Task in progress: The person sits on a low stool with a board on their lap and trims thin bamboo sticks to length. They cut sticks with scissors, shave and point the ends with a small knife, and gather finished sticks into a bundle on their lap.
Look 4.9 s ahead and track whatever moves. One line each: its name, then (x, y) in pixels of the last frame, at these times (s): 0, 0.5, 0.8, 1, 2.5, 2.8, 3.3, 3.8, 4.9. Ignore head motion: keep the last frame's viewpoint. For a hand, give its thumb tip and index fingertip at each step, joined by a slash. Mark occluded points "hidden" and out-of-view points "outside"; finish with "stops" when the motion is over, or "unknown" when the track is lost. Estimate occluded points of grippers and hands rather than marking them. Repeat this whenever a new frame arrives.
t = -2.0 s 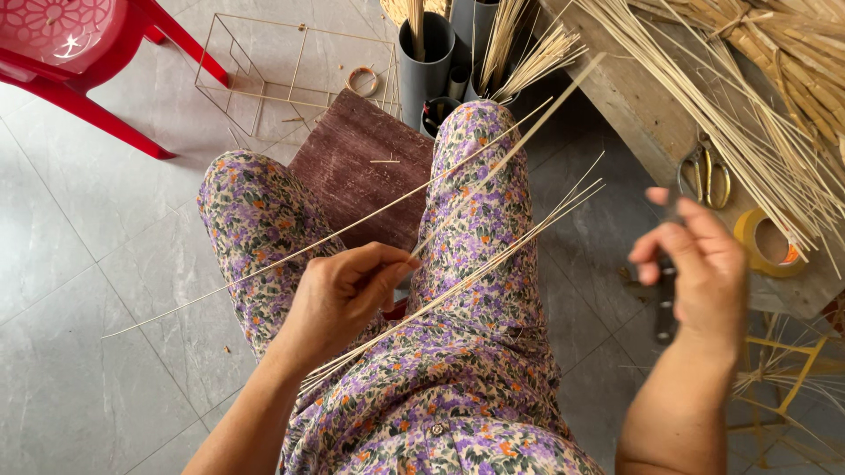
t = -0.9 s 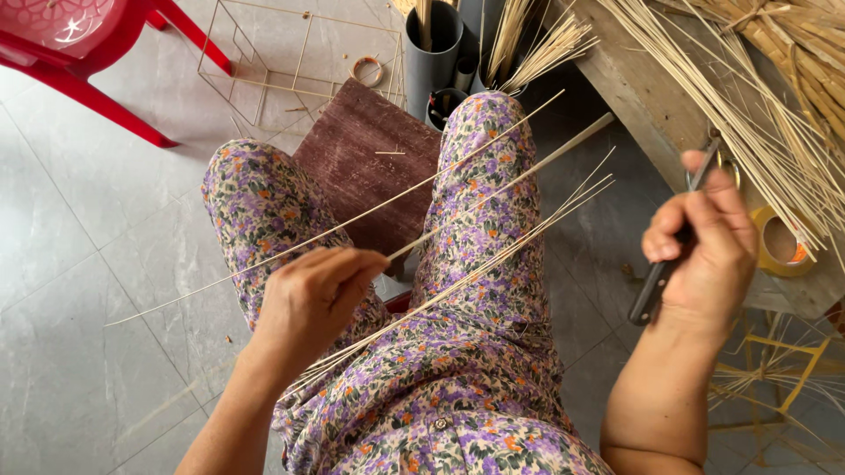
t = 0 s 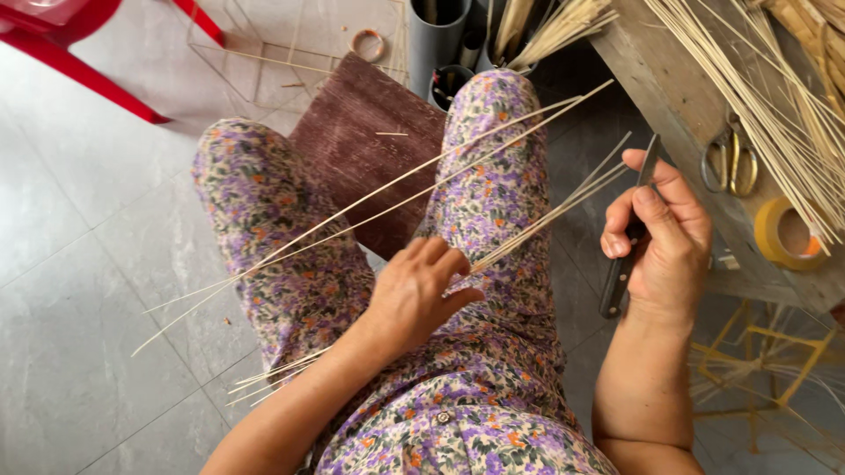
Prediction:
small black-handled knife: (632, 231) (624, 215) (635, 207) (637, 212) (539, 279) (506, 281) (509, 283) (534, 269) (683, 252)
thin bamboo stick: hidden hidden hidden (473, 248) (435, 257) (441, 264) (446, 259) (439, 264) (418, 282)
bundle of thin bamboo sticks: (449, 280) (467, 267) (458, 278) (448, 288) stops
left hand: (478, 296)/(458, 274) (490, 258)/(475, 251) (483, 244)/(479, 239) (461, 227)/(457, 225) (426, 267)/(431, 268) (427, 272)/(438, 281) (437, 270)/(439, 260) (424, 280)/(434, 280) (392, 297)/(403, 295)
right hand: (646, 192)/(634, 161) (634, 177)/(623, 164) (643, 173)/(633, 161) (643, 181)/(630, 169) (533, 256)/(503, 205) (491, 260)/(468, 224) (494, 260)/(472, 224) (524, 246)/(508, 212) (702, 209)/(710, 175)

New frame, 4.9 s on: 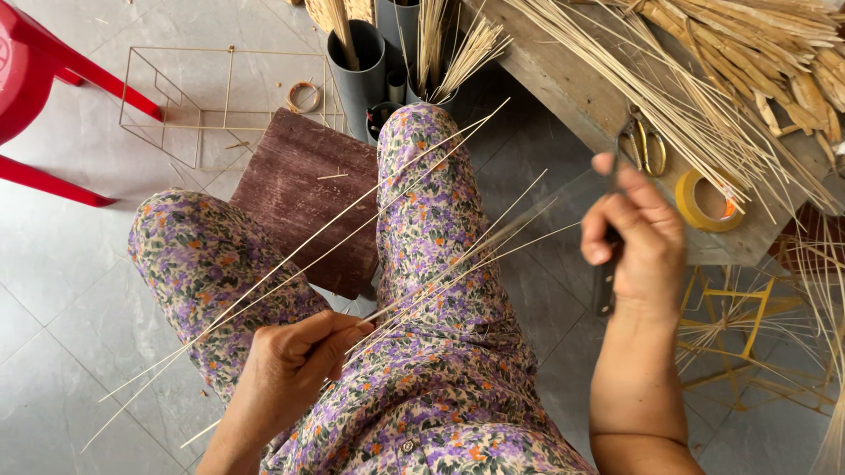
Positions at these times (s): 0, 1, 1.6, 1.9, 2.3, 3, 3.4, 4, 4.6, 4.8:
small black-handled knife: (611, 237) (474, 293) (586, 215) (458, 299) (524, 246) (547, 231) (474, 312) (494, 271) (492, 285) (460, 298)
thin bamboo stick: (376, 314) (408, 279) (409, 286) (426, 267) (412, 271) (191, 327) (78, 325) (429, 221) (447, 236) (459, 237)
left hand: (353, 334)/(364, 330) (390, 300)/(402, 295) (375, 316)/(385, 310) (385, 307)/(395, 301) (366, 317)/(377, 313) (190, 259)/(212, 234) (59, 345)/(47, 327) (393, 274)/(400, 256) (393, 277)/(391, 270) (398, 284)/(396, 276)
right hand: (617, 196)/(618, 165) (459, 270)/(435, 245) (596, 174)/(591, 132) (444, 292)/(419, 256) (516, 213)/(498, 187) (549, 193)/(529, 170) (462, 296)/(425, 270) (485, 242)/(461, 206) (481, 261)/(457, 217) (443, 279)/(422, 246)

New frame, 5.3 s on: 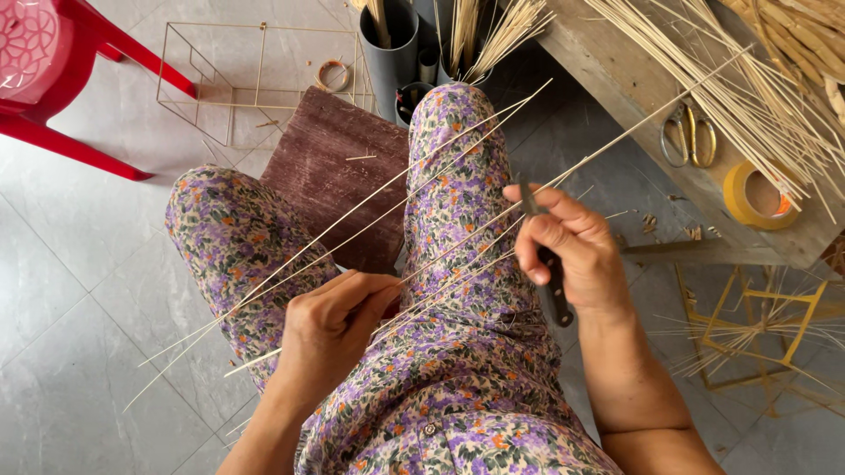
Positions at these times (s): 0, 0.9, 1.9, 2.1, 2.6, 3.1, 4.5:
small black-handled knife: (545, 253) (486, 300) (570, 251) (552, 259) (510, 277) (516, 266) (491, 285)
thin bamboo stick: (482, 228) (474, 228) (457, 238) (443, 241) (472, 249) (447, 270) (496, 223)
right hand: (537, 220)/(511, 194) (472, 278)/(445, 240) (572, 230)/(548, 194) (531, 275)/(508, 227) (503, 281)/(475, 229) (516, 266)/(494, 232) (484, 269)/(465, 241)

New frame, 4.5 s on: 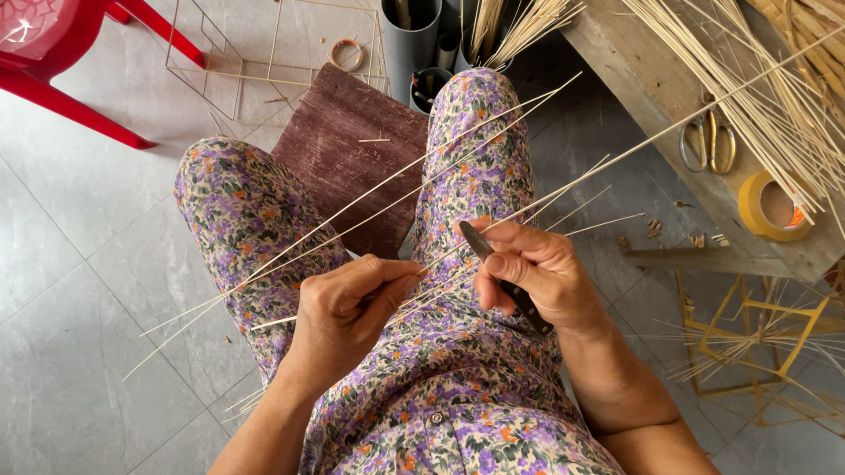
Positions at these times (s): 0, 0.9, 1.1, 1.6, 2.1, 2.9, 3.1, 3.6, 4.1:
small black-handled knife: (504, 277) (592, 237) (615, 229) (719, 209) (555, 324) (524, 300) (571, 274) (689, 246) (610, 230)
thin bamboo stick: (354, 226) (354, 226) (354, 226) (354, 226) (354, 226) (354, 226) (354, 226) (354, 226) (379, 219)
thin bamboo stick: (343, 210) (343, 210) (343, 210) (343, 210) (343, 210) (343, 210) (343, 210) (343, 210) (371, 222)
thin bamboo stick: (515, 215) (511, 219) (481, 236) (461, 245) (487, 194) (511, 198) (498, 196) (351, 234) (378, 229)
left hand: (411, 280)/(416, 270) (381, 294)/(386, 285) (362, 299)/(366, 289) (342, 298)/(346, 290) (396, 268)/(404, 265) (408, 270)/(416, 266) (397, 268)/(406, 263) (324, 258)/(322, 250) (361, 251)/(357, 223)
right hand: (498, 261)/(481, 231) (591, 207)/(572, 174) (620, 197)/(605, 162) (759, 164)/(758, 133) (544, 258)/(488, 235) (528, 253)/(504, 208) (593, 226)/(581, 179) (759, 199)/(753, 174) (619, 203)/(591, 195)

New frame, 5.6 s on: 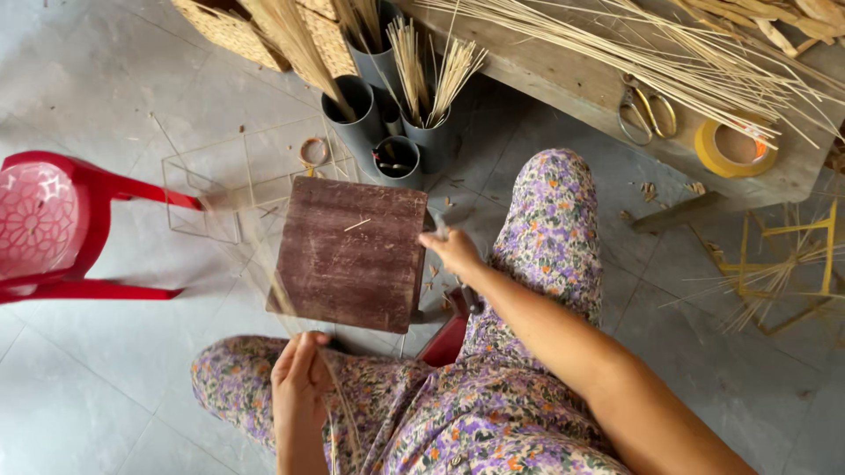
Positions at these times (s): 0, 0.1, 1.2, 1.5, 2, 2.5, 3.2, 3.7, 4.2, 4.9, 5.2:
small black-handled knife: (453, 253) (432, 270) (477, 349) (514, 380) (506, 335) (497, 288) (575, 296) (568, 284) (562, 304) (574, 343) (634, 356)
dark red wooden stool: (350, 253) (349, 254) (377, 266) (377, 281) (374, 269) (398, 254) (514, 237) stops
bundle of thin bamboo sticks: (301, 340) (294, 329) (297, 250) (296, 261) (292, 251) (320, 258) (430, 209) (420, 226) (376, 310) (558, 340) (618, 337)
small bunch of shaved bamboo sticks: hidden hidden hidden hidden hidden hidden hidden hidden hidden (487, 310) (425, 291)
left hand: (305, 337)/(323, 341) (292, 330)/(309, 332) (302, 262)/(314, 269) (298, 278)/(312, 283) (294, 262)/(308, 269) (319, 258)/(331, 266) (431, 195)/(443, 202) (428, 212)/(442, 205) (391, 234)/(416, 237) (507, 325)/(515, 325) (428, 290)/(449, 297)
right hand: (409, 234)/(425, 239) (396, 253)/(413, 256) (468, 382)/(458, 367) (491, 420)/(487, 404) (503, 364)/(508, 363) (472, 257)/(473, 269) (560, 268)/(562, 279) (561, 251)/(556, 240) (549, 273)/(532, 261) (570, 304)/(547, 306) (649, 310)/(629, 311)

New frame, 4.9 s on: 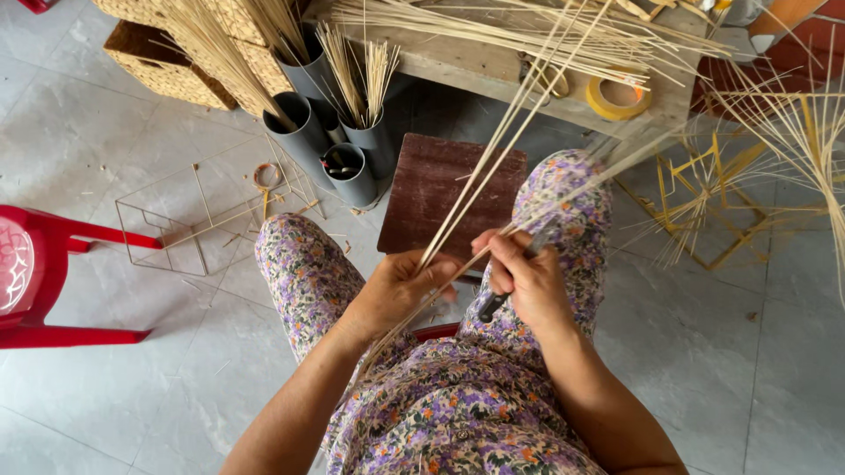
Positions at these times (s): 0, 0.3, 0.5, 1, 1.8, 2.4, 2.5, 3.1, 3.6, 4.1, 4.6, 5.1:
small black-handled knife: (512, 274) (569, 280) (582, 273) (672, 252) (663, 225) (579, 263) (576, 264) (530, 279) (519, 287) (590, 284) (596, 287) (549, 280)
bundle of thin bamboo sticks: (482, 253) (542, 254) (551, 247) (630, 230) (617, 197) (530, 239) (525, 241) (485, 242) (458, 254) (455, 268) (461, 252) (457, 270)
small bunch of shaved bamboo sticks: (429, 257) (372, 252) (364, 240) (411, 247) (457, 346) (486, 348) stops
thin bamboo stick: hidden hidden hidden hidden hidden hidden hidden hidden (491, 253) (562, 257) (582, 253) (538, 242)
left hand: (449, 267)/(460, 271) (375, 251)/(398, 259) (362, 250)/(390, 257) (406, 263)/(420, 263) (465, 351)/(470, 351) (447, 290)/(448, 257) (444, 284)/(442, 248) (420, 256)/(422, 247) (451, 263)/(453, 266) (449, 271)/(453, 271) (457, 256)/(460, 247) (468, 280)/(473, 275)
right hand: (501, 240)/(484, 247) (572, 236)/(556, 241) (583, 231)/(568, 238) (681, 207)/(665, 212) (681, 184)/(660, 184) (592, 216)/(575, 218) (589, 220)/(573, 221) (527, 230)/(508, 225) (511, 247)/(491, 245) (578, 251)/(559, 254) (586, 254)/(564, 256) (552, 244)/(514, 233)

